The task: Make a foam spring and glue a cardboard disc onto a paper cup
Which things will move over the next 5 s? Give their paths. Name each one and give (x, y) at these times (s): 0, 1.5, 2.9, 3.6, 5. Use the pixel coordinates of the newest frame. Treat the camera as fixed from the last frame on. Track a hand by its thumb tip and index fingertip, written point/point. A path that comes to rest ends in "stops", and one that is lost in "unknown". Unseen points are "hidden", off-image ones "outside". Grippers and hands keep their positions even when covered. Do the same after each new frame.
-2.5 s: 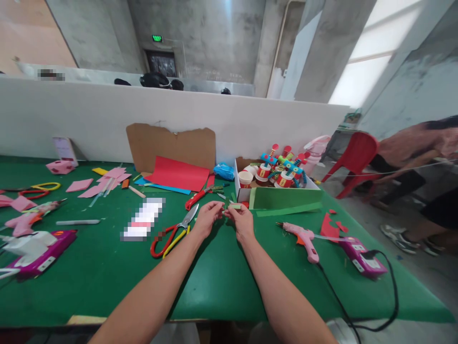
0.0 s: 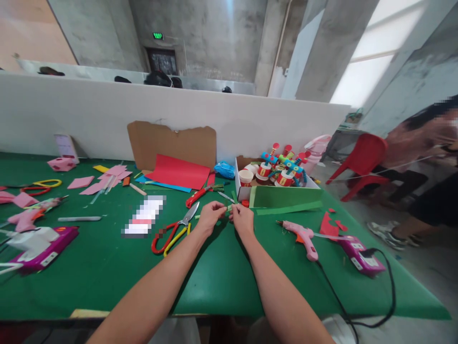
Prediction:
right hand: (230, 203)/(228, 213) (225, 205)/(227, 204) (226, 204)/(228, 207) (224, 207)/(228, 208) (223, 208)/(229, 204)

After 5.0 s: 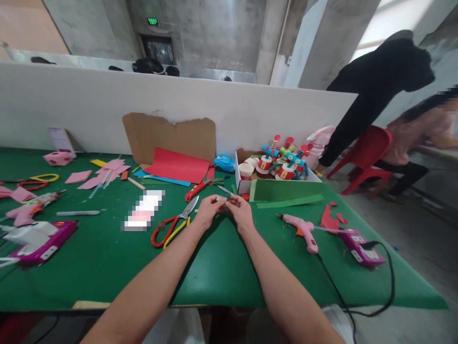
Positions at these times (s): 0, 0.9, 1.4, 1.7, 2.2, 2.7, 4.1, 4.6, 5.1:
right hand: (223, 202)/(229, 198) (223, 202)/(228, 199) (224, 200)/(228, 199) (225, 200)/(228, 201) (237, 190)/(236, 196) (229, 196)/(231, 205) (223, 201)/(227, 200) stops

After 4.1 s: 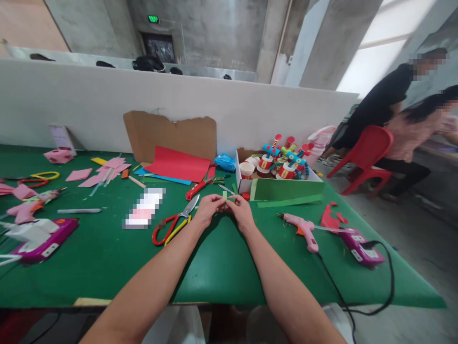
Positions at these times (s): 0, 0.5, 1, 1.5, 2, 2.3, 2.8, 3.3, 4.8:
right hand: (224, 200)/(228, 199) (226, 199)/(229, 199) (227, 200)/(228, 201) (229, 201)/(231, 202) (232, 194)/(230, 194) (228, 196)/(227, 196) (226, 198)/(227, 197) (228, 196)/(230, 197) (224, 200)/(227, 200)

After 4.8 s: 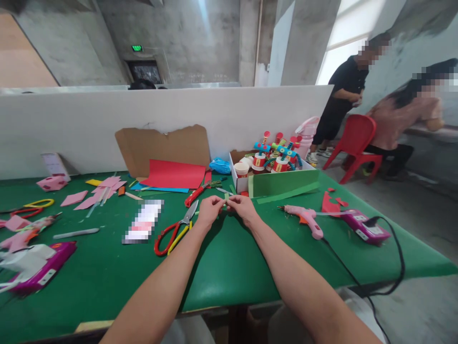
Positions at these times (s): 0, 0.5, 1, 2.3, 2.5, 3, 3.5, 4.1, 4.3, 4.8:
right hand: (223, 200)/(226, 200) (223, 201)/(226, 198) (222, 203)/(224, 203) (224, 200)/(228, 201) (224, 199)/(228, 199) (226, 194)/(228, 199) (224, 198)/(229, 199) (225, 197)/(229, 197) (225, 196)/(229, 197) (228, 190)/(229, 196)

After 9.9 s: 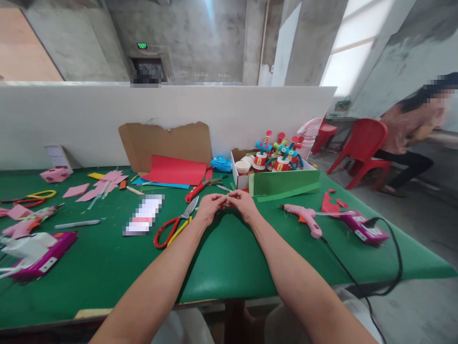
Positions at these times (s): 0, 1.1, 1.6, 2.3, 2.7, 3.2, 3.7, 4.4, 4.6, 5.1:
left hand: (230, 197)/(226, 197) (229, 196)/(224, 196) (228, 197)/(224, 194) (226, 197)/(229, 197) (226, 199)/(233, 197) (224, 193)/(229, 188) (230, 193)/(227, 192) (224, 189)/(224, 193) (227, 193)/(225, 191) (227, 194)/(225, 192)
right hand: (223, 198)/(229, 196) (223, 196)/(227, 195) (223, 197)/(227, 197) (228, 198)/(230, 198) (231, 193)/(234, 195) (230, 189)/(234, 191) (224, 194)/(228, 192) stops

